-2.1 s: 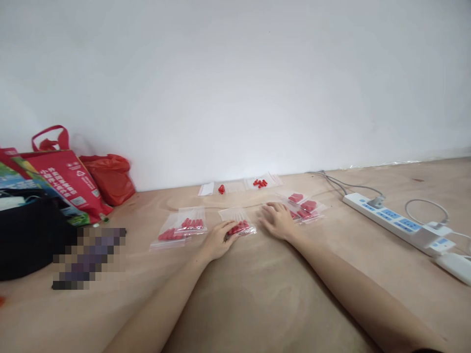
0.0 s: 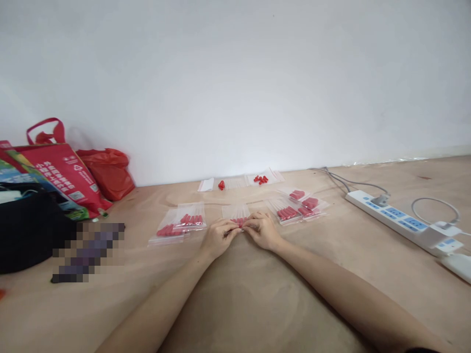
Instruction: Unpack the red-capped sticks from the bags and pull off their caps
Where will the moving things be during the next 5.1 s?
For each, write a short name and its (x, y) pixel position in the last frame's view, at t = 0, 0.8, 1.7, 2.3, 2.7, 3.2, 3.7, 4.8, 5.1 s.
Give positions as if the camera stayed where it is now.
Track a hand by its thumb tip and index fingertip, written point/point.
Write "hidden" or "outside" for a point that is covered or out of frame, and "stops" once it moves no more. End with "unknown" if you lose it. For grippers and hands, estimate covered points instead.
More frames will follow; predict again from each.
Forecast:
clear zip bag: (237, 216) (234, 216) (241, 226) (240, 226) (238, 227) (238, 230) (237, 233) (242, 229) (237, 227)
bunch of red-capped sticks: (239, 221) (238, 221) (244, 229) (244, 226) (244, 226) (244, 230) (248, 231) (260, 214) (279, 199)
left hand: (239, 231)/(241, 230) (236, 228)/(237, 233) (235, 230)/(236, 218) (235, 233)/(233, 217) (235, 231)/(230, 222) (237, 238)/(235, 225) (238, 238)/(236, 226) (236, 238)/(239, 219) (236, 235)/(230, 220)
right hand: (244, 227)/(241, 230) (241, 229)/(238, 232) (253, 229)/(255, 233) (249, 231)/(250, 226) (248, 237)/(247, 226) (248, 240)/(248, 229) (250, 240)/(247, 230) (260, 221)/(258, 215) (276, 203)/(275, 200)

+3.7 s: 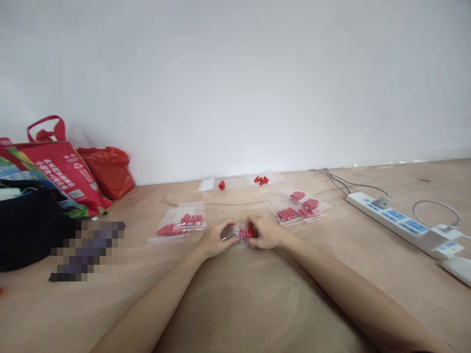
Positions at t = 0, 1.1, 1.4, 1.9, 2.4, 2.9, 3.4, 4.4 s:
clear zip bag: (237, 233) (242, 229) (237, 227) (234, 222) (230, 221) (227, 219) (228, 222) (222, 237)
bunch of red-capped sticks: (249, 231) (260, 215) (280, 199) (262, 214) (258, 219) (259, 215) stops
left hand: (238, 238)/(236, 226) (237, 238)/(240, 219) (237, 235)/(230, 220) (229, 228)/(233, 219) (230, 229)/(230, 222) (230, 229)/(227, 221) (233, 233)/(235, 222) (210, 220)/(204, 218)
right hand: (250, 241)/(247, 231) (260, 222)/(259, 215) (277, 204)/(276, 201) (261, 218)/(261, 213) (255, 227)/(261, 218) (258, 221)/(257, 219) (266, 214)/(266, 215) (242, 277)/(235, 264)

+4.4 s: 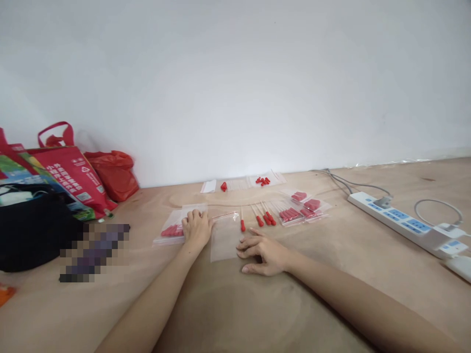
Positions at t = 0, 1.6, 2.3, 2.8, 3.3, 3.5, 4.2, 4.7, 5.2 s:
clear zip bag: (224, 237) (204, 212) stops
clear zip bag: (193, 215) (182, 223) (222, 240) stops
bunch of red-capped sticks: hidden (182, 224) (235, 236) (241, 243) (237, 236) stops
left hand: (213, 221)/(206, 219) (178, 222)/(175, 222) (241, 250)/(244, 252) (247, 248)/(246, 249) (243, 244)/(241, 248) (244, 245)/(241, 248) (247, 250)/(242, 250) (242, 239)/(242, 247) (238, 240)/(240, 247)
right hand: (245, 276)/(237, 264) (245, 272)/(236, 255) (249, 240)/(244, 240) (248, 238)/(248, 241) (249, 239)/(247, 240) (249, 240)/(246, 241) (248, 241)/(242, 236) (249, 239)/(249, 242) (248, 238)/(248, 242)

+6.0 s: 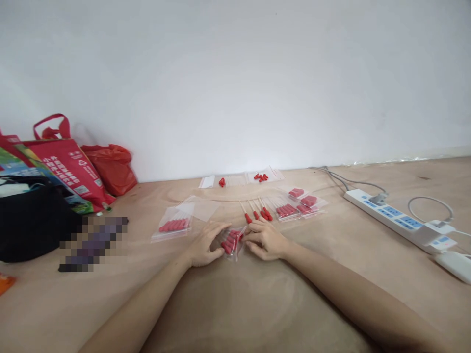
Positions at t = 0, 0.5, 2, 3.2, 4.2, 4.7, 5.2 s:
clear zip bag: (228, 241) (228, 245) (232, 246) (231, 243) (233, 241) (228, 249) (194, 205)
bunch of red-capped sticks: (231, 241) (233, 242) (256, 233) (292, 203) (251, 215) stops
pair of red-capped sticks: hidden hidden hidden (263, 241) (265, 239) (271, 233) (269, 202)
left hand: (222, 249)/(232, 227) (226, 250)/(230, 231) (229, 251)/(233, 228) (227, 249)/(232, 229) (228, 250)/(232, 229) (225, 245)/(221, 235) (191, 209)/(191, 199)
right hand: (248, 245)/(244, 246) (242, 258)/(236, 235) (260, 236)/(254, 232) (286, 206)/(287, 202) (259, 234)/(261, 226) (269, 241)/(270, 235) (268, 203)/(264, 201)

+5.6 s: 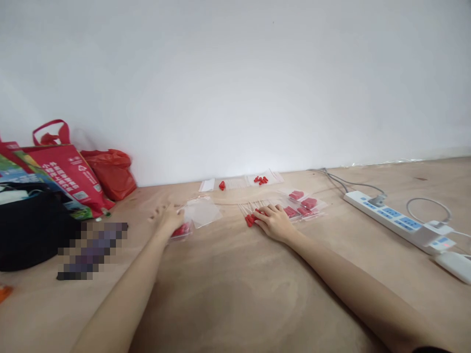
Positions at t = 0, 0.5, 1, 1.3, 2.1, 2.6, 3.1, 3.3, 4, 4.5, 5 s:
clear zip bag: (178, 227) (192, 233) (210, 239) (224, 244) (226, 245) (230, 246) (231, 247) (230, 247) (229, 248) (231, 250) (233, 249)
bunch of red-capped sticks: (179, 230) (197, 233) (219, 237) (235, 240) (236, 240) (239, 246) stops
right hand: (257, 221)/(253, 215) (256, 222)/(255, 217) (254, 232)/(251, 232) (251, 241)/(250, 242) (249, 242)/(249, 245) (251, 240)/(251, 245) (257, 239)/(256, 243) (253, 241)/(253, 245) (252, 246)/(248, 249) (251, 245)/(252, 254) (254, 246)/(248, 247)

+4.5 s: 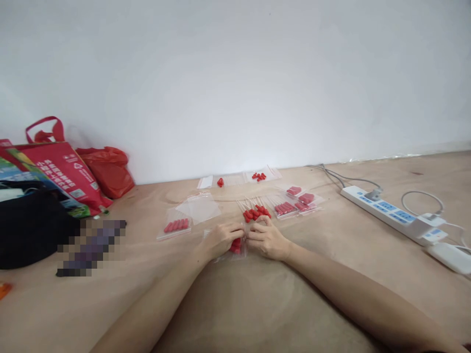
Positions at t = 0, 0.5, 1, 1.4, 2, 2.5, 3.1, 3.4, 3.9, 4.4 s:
clear zip bag: (228, 244) (231, 243) (231, 240) (229, 241) (232, 245) (218, 242) (219, 242) (219, 243) (222, 245) (225, 249)
bunch of red-capped sticks: (235, 245) (235, 242) (235, 240) (235, 238) (247, 241) (271, 200) (235, 210) (233, 214) stops
pair of red-capped sticks: hidden hidden hidden hidden (234, 238) (219, 234) (220, 237) (221, 237) (224, 239) (229, 245)
left hand: (237, 233)/(243, 240) (230, 253)/(232, 224) (229, 244)/(233, 229) (229, 244)/(233, 229) (228, 249)/(232, 234) (212, 251)/(218, 233) (216, 249)/(222, 233) (216, 249)/(222, 233) (220, 253)/(225, 234) (226, 259)/(231, 235)
right hand: (248, 240)/(249, 248) (252, 241)/(246, 242) (240, 256)/(242, 237) (238, 249)/(238, 240) (249, 251)/(248, 244) (268, 207)/(266, 204) (235, 217)/(234, 217) (231, 219)/(234, 217) (240, 240)/(239, 238) (233, 256)/(237, 246)

